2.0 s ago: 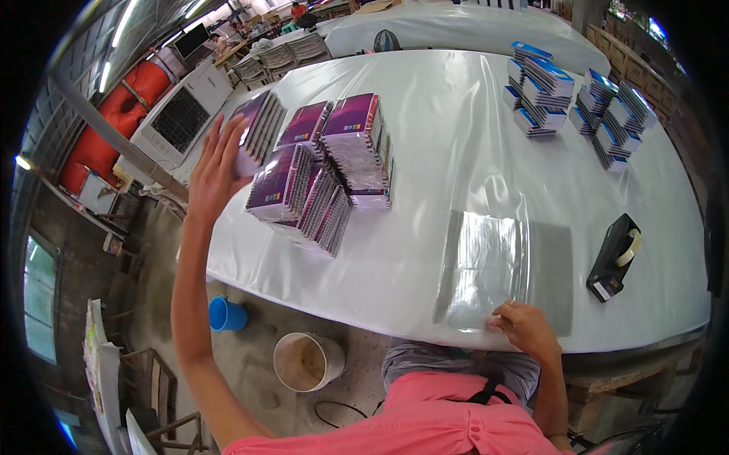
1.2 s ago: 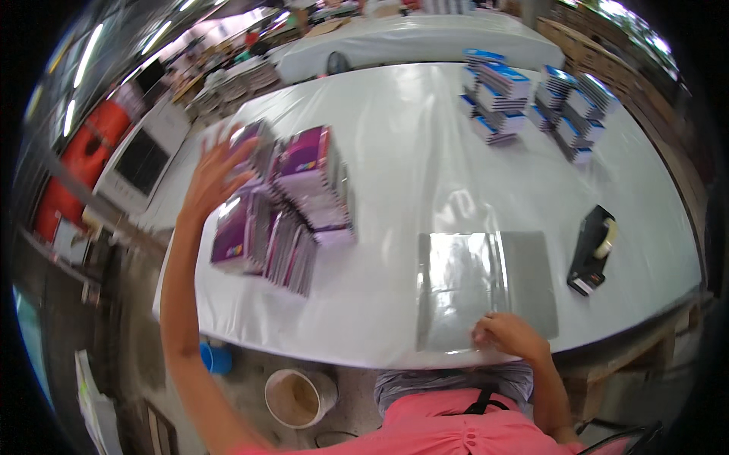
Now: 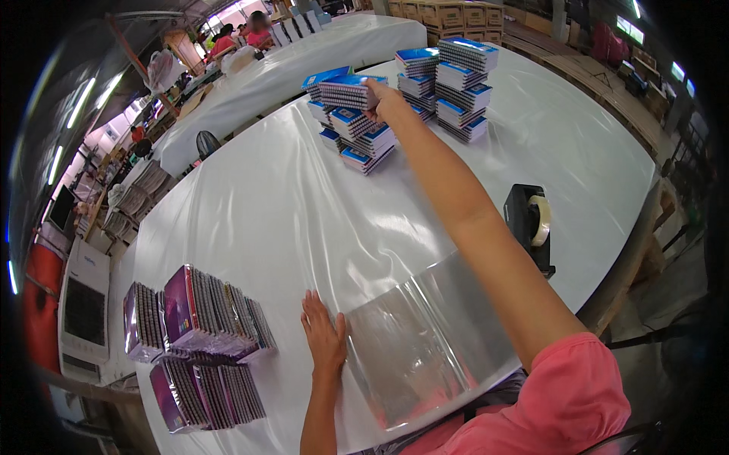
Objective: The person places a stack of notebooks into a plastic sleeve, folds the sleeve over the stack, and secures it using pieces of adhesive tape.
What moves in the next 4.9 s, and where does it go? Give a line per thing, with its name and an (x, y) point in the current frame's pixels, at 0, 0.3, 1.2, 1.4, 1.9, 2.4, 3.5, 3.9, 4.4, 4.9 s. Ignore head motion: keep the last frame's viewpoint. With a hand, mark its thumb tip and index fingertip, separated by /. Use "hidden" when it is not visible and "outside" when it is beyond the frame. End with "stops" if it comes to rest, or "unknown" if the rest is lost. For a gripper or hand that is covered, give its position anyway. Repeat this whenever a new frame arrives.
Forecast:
stack of blue-covered spiral notebooks: (351, 92) (341, 142) (415, 381) (413, 376) (421, 340) stops
left hand: (342, 315)/(314, 293) (340, 313)/(304, 291) (423, 403)/(363, 339) (418, 391)/(370, 346) (399, 325)/(393, 322) (407, 341)/(393, 326) unknown
right hand: (359, 79)/(374, 92) (354, 119)/(366, 114) (424, 391)/(420, 341) (423, 390)/(419, 341) (418, 335)/(419, 314) (441, 327)/(446, 326) (503, 313)/(507, 305) (472, 342)/(475, 335) (451, 386)/(457, 377) (401, 291)/(399, 282)

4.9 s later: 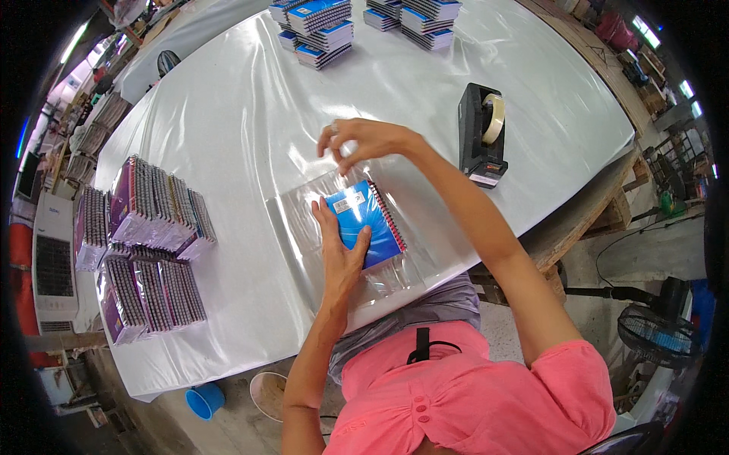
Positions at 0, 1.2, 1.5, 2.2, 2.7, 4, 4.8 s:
clear plastic sleeve: (355, 227) (350, 234) (348, 239) (344, 243) (347, 239) (355, 230) (349, 235)
left hand: (367, 228)/(324, 199) (357, 231)/(316, 207) (325, 289)/(313, 251) (319, 294)/(323, 267) (320, 292)/(327, 272) (319, 200)/(350, 195) (314, 233)/(298, 222)
right hand: (340, 172)/(338, 162) (376, 255)/(372, 244) (376, 254)/(376, 246) (376, 249)/(373, 243) (377, 249)/(373, 244) (353, 239)/(369, 237) (356, 239)/(369, 241)

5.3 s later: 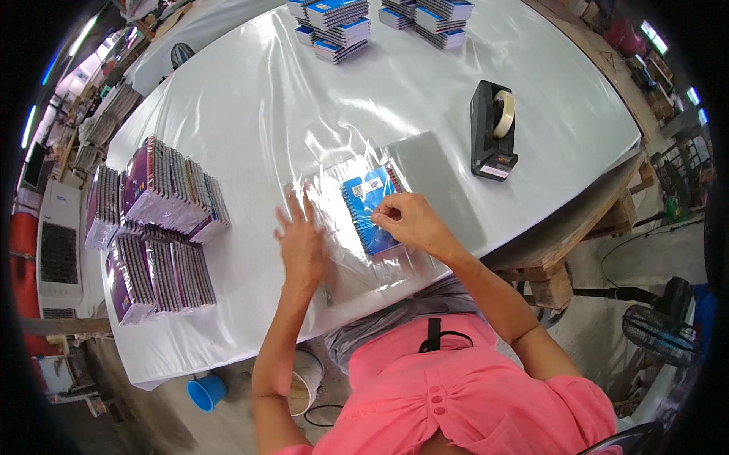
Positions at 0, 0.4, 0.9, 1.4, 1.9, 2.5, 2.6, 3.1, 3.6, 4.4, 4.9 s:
stack of blue-covered spiral notebooks: (375, 209) (379, 209) (380, 213) (387, 216) (390, 219) (386, 212) (381, 212) (382, 214) (382, 213) (383, 211) (385, 216)
clear plastic sleeve: (363, 216) (371, 215) (379, 215) (387, 216) (390, 221) (387, 215) stops
piece of clear tape: hidden hidden hidden hidden hidden hidden hidden (503, 162) (441, 180) (383, 206) hidden
left hand: (325, 229)/(304, 183) (339, 241)/(346, 187) (354, 213)/(383, 206) (367, 202)/(396, 188) (374, 201)/(401, 182) (370, 194)/(411, 135) (363, 193)/(402, 134) (366, 199)/(399, 133) (372, 198)/(393, 128) (345, 156)/(319, 120) (369, 238)/(346, 196)
right hand: (375, 218)/(381, 219) (377, 220)/(385, 221) (377, 224)/(384, 221) (427, 218)/(397, 216) (428, 220)/(394, 219) (518, 146)/(524, 149) (505, 142)/(507, 151) (510, 166)/(506, 164) (440, 191)/(450, 188) (394, 213)/(413, 191) (399, 241)/(416, 170)

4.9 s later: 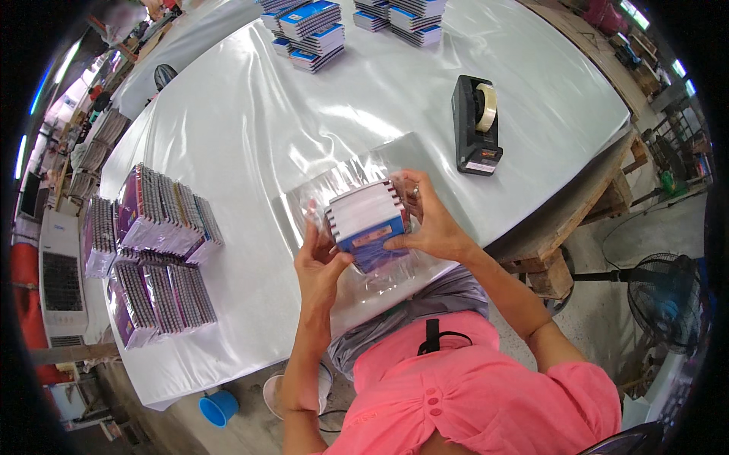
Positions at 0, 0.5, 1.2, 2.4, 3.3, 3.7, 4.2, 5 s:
piece of clear tape: hidden hidden hidden hidden hidden (486, 136) (438, 205) (373, 241)
left hand: (352, 248)/(328, 208) (346, 256)/(324, 221) (356, 252)/(342, 218) (348, 216)/(353, 195) (350, 247)/(372, 207) (348, 248)/(368, 206) (348, 250)/(369, 208) (373, 214)/(366, 199)
right hand: (384, 248)/(394, 174) (395, 239)/(394, 184) (387, 238)/(377, 217) (372, 211)/(360, 191) (478, 142)/(480, 136) (489, 136)/(484, 142) (441, 204)/(439, 208) (373, 249)/(380, 250)

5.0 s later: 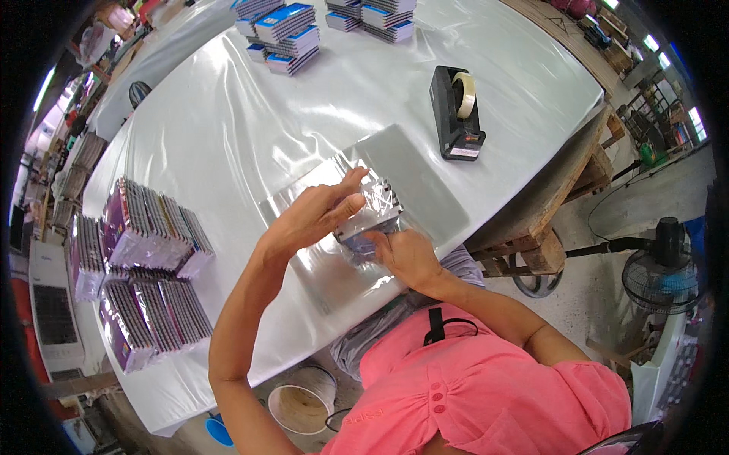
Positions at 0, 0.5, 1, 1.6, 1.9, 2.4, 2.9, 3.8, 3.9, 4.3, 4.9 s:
stack of blue-covered spiral notebooks: (367, 216) (356, 208) (356, 210) (351, 212) (352, 212) (359, 210) (359, 211) (356, 210) (356, 210) (358, 212) (362, 214)
clear plastic sleeve: (367, 216) (356, 208) (356, 210) (351, 212) (352, 212) (359, 210) (359, 209) (356, 206) (356, 206) (358, 206) (362, 214)
left hand: (367, 204)/(357, 192) (251, 149)/(245, 140) (267, 209)/(249, 183) (295, 167)/(278, 129) (326, 252)/(308, 224) (349, 243)/(349, 207) (344, 234)/(347, 207) (352, 214)/(345, 170) (343, 193)/(322, 151) (341, 208)/(346, 185) (347, 251)/(354, 189)
right hand: (368, 241)/(374, 243) (339, 258)/(327, 247) (374, 241)/(365, 179) (366, 228)/(376, 219) (367, 242)/(372, 236) (409, 204)/(405, 180) (376, 223)/(375, 204) (366, 206)/(367, 191) (363, 198)/(362, 178) (366, 202)/(348, 183) (380, 212)/(360, 196)

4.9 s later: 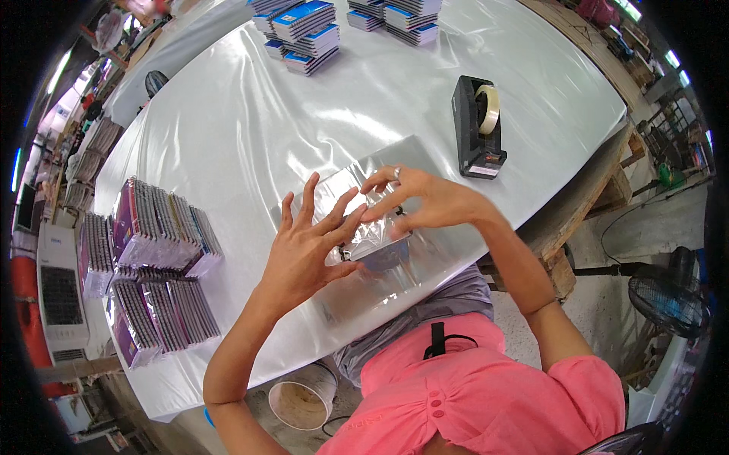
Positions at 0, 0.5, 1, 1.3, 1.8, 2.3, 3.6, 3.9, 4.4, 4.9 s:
stack of blue-covered spiral notebooks: (372, 234) (374, 233) (382, 235) (381, 236) (378, 240) (384, 239) (344, 250) (130, 304) (109, 322) (108, 329)
clear plastic sleeve: (372, 234) (374, 233) (382, 235) (381, 236) (378, 240) (384, 239) (344, 250) (130, 304) (109, 322) (108, 329)
piece of clear tape: hidden hidden (491, 137) (493, 158) (396, 221) (394, 247) hidden hidden hidden hidden
left hand: (355, 269)/(365, 208) (355, 261)/(368, 215) (361, 257)/(374, 214) (359, 261)/(373, 215) (359, 259)/(374, 218) (367, 260)/(374, 207) (344, 265)/(326, 192) (160, 345)/(117, 305) (134, 351)/(94, 328) (300, 286)/(287, 258)
right hand: (390, 233)/(371, 217) (398, 242)/(383, 229) (490, 134)/(491, 141) (495, 160)/(493, 160) (401, 219)/(409, 234) (395, 245)/(397, 253) (423, 216)/(421, 197) (420, 221)/(415, 208) (413, 233)/(405, 219) (410, 192)/(401, 174)

